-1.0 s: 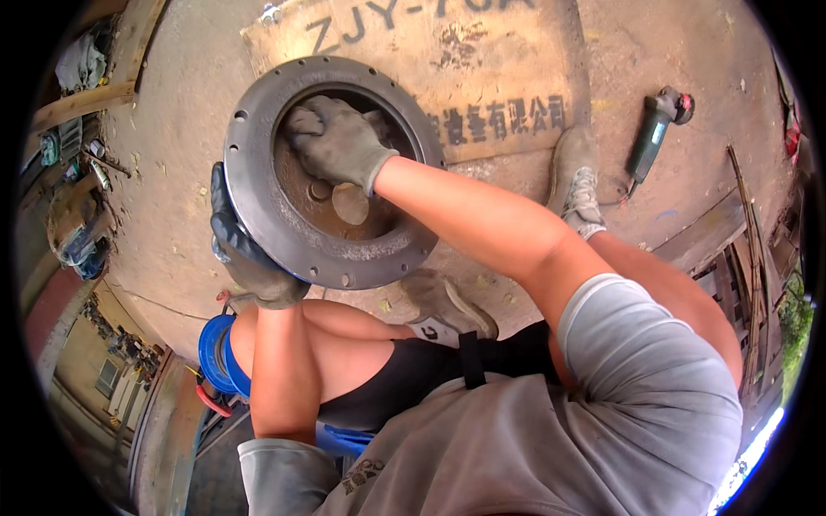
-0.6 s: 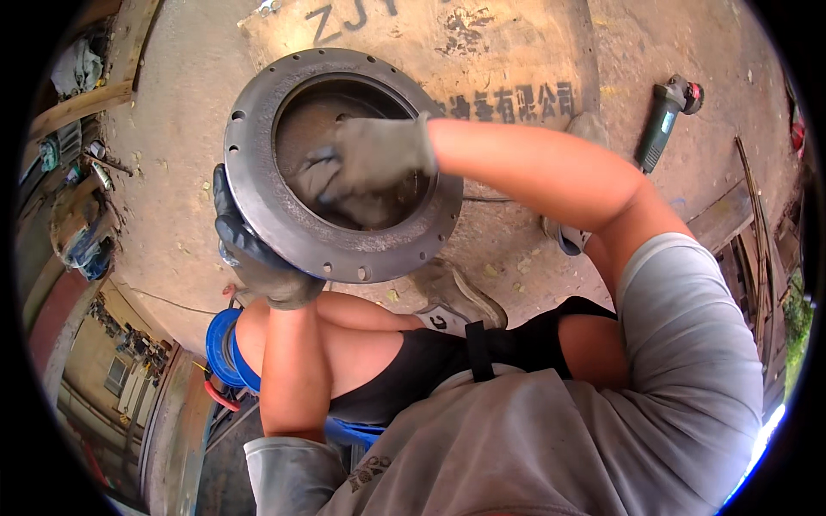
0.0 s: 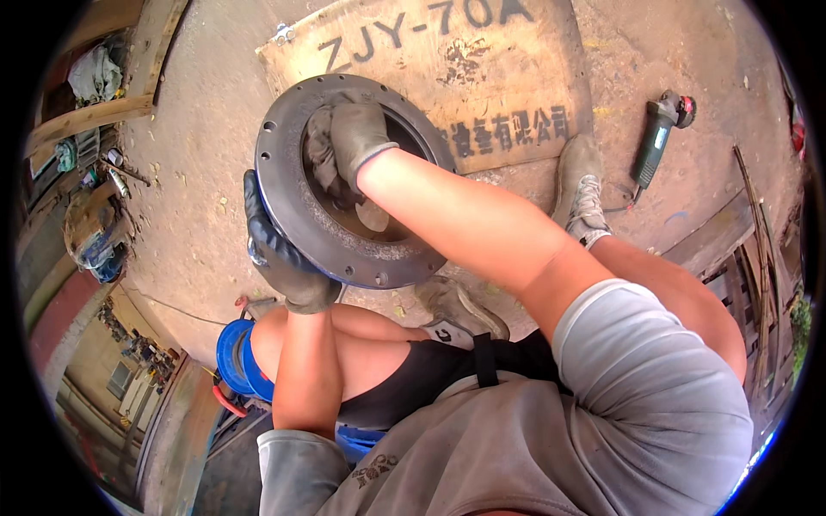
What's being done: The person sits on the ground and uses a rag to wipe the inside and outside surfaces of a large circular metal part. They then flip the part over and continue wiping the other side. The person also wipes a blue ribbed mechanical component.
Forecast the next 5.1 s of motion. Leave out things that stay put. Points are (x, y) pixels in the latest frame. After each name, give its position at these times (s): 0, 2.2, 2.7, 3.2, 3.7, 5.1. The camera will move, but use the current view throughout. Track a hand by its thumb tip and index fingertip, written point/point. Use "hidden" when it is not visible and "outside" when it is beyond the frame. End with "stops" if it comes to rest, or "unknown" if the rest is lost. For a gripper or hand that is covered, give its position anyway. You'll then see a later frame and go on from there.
dirty gray-brown rag: (325, 157) (376, 195) (385, 214) (324, 222) (331, 155) (338, 140)
left hand: (307, 207)/(256, 179) (271, 221)/(250, 189) (246, 233)/(248, 192) (237, 239)/(251, 189) (236, 229)/(249, 182) (279, 201)/(268, 167)
right hand: (329, 107)/(316, 118) (372, 206)/(355, 189) (383, 209)/(364, 208) (344, 240)/(316, 233) (344, 158)/(335, 139) (344, 149)/(329, 131)

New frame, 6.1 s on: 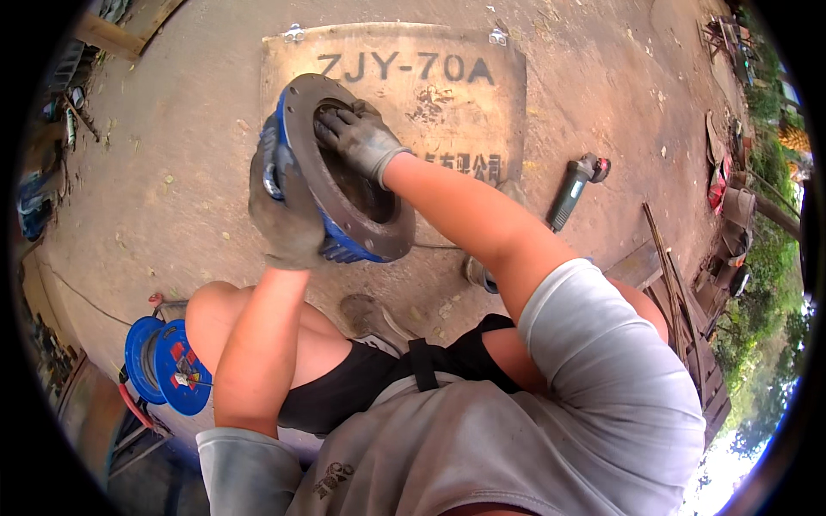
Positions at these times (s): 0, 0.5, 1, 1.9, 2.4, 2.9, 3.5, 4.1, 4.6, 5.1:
dirty gray-brown rag: (328, 132) (335, 137) (342, 142) (351, 184) (356, 208) (397, 215) (407, 186) (418, 158) (464, 114) (455, 121)
left hand: (290, 158)/(272, 128) (290, 154)/(275, 127) (290, 160)/(281, 129) (294, 160)/(281, 130) (280, 158)/(280, 131) (273, 169)/(273, 143) (274, 176)/(276, 147) (287, 166)/(287, 135) (296, 158)/(288, 129) (286, 168)/(284, 135)
right hand: (338, 154)/(318, 128) (367, 198)/(376, 185) (352, 148)/(337, 129) (353, 150)/(346, 143) (379, 206)/(385, 200) (374, 209)/(378, 222) (375, 223)/(372, 219) (422, 158)/(403, 147) (511, 151)/(507, 118) (467, 134)/(472, 110)

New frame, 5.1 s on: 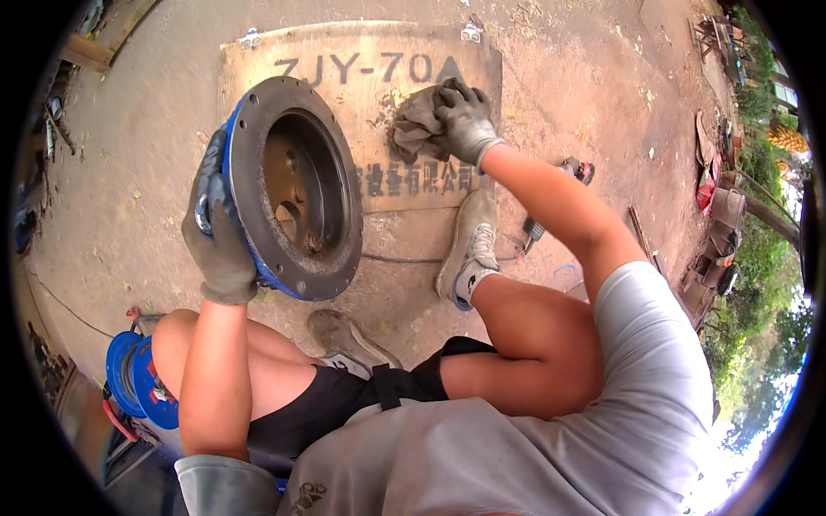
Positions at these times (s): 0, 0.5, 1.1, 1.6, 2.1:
dirty gray-brown rag: (419, 125) (482, 89) (562, 83) (688, 21) (718, 48)
left hand: (222, 195)/(221, 158) (223, 192)/(223, 156) (230, 189)/(227, 152) (242, 175)/(230, 141) (248, 169)/(228, 137)
right hand: (434, 139)/(441, 112) (543, 112)/(536, 82) (639, 65)/(629, 56) (743, 71)/(746, 69) unknown

